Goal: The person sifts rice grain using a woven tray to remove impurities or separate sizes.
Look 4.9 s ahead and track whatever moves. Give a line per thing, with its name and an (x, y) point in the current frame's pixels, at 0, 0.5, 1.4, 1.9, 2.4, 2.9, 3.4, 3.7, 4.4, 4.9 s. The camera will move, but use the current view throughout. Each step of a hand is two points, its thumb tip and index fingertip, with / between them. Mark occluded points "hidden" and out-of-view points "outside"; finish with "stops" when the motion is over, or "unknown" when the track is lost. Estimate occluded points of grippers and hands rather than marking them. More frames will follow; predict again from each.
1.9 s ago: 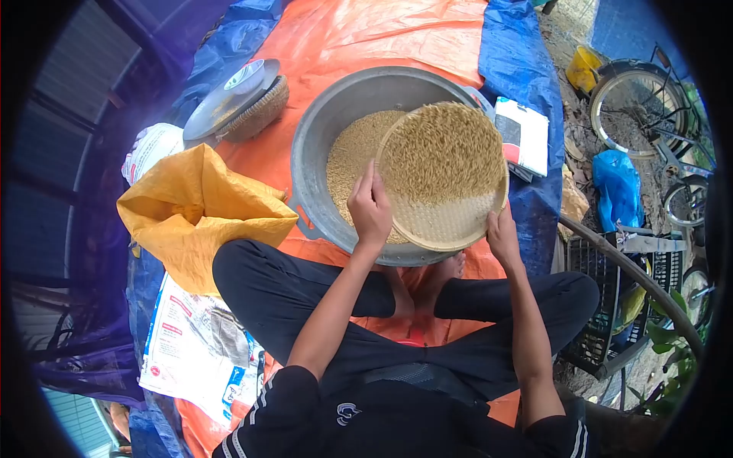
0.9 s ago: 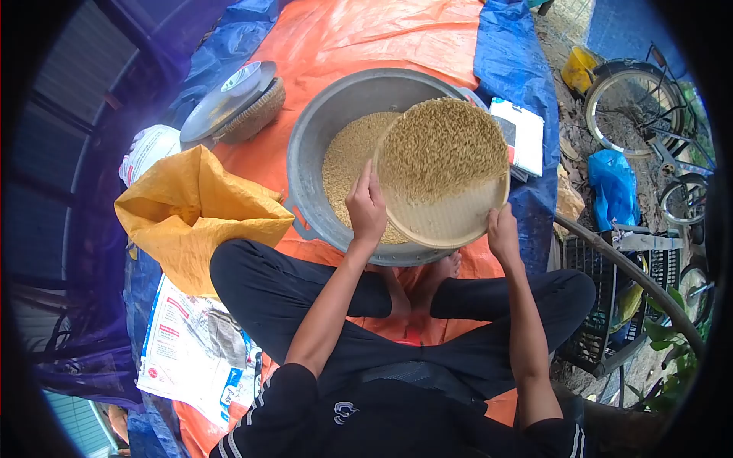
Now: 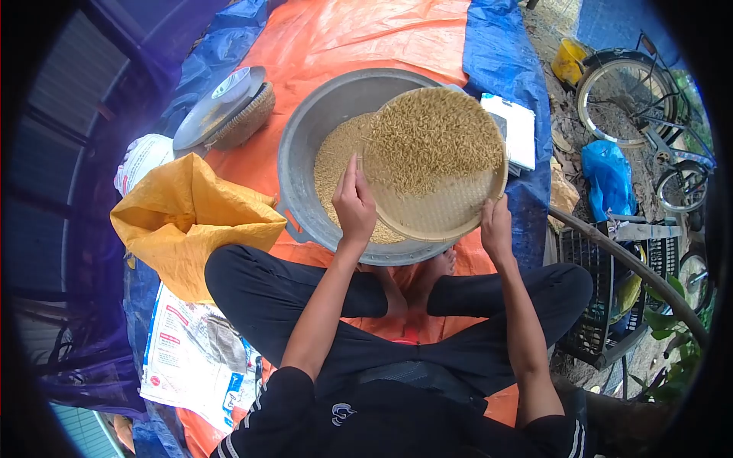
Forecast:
round woven tray with rice grain: (435, 166) (436, 164) (416, 187) (420, 177) (421, 175) (425, 174) (422, 176) (416, 194) (419, 181) (418, 183)
left hand: (359, 173)/(357, 156) (359, 173)/(358, 157) (354, 181)/(358, 185) (350, 174)/(356, 177) (350, 177)/(354, 173) (351, 175)/(357, 171) (348, 173)/(353, 170) (352, 180)/(355, 181) (357, 179)/(359, 176) (352, 177)/(351, 168)
right hand: (491, 198)/(490, 201) (489, 199)/(491, 201) (471, 210)/(476, 213) (475, 206)/(478, 205) (477, 205)/(480, 205) (478, 207)/(480, 212) (475, 206)/(478, 208) (466, 216)/(470, 218) (472, 206)/(477, 207) (472, 208)/(477, 206)

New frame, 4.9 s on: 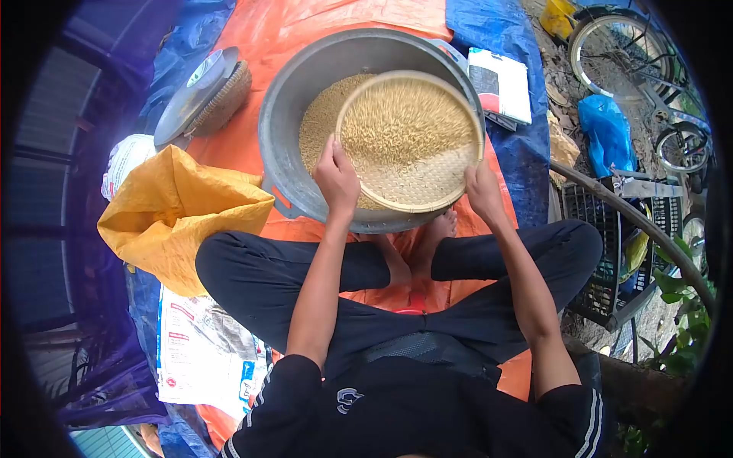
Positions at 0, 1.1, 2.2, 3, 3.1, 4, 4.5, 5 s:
round woven tray with rice grain: (409, 142) (407, 161) (411, 151) (406, 152) (407, 158) (412, 159) (407, 144) (409, 149)
left hand: (336, 143)/(335, 134) (342, 155)/(345, 163) (345, 151)/(346, 147) (337, 150)/(336, 143) (340, 153)/(340, 150) (342, 154)/(346, 153) (338, 145)/(336, 139) (339, 146)/(344, 149)
right hand: (470, 165)/(474, 162) (462, 173)/(464, 185) (468, 167)/(470, 172) stops

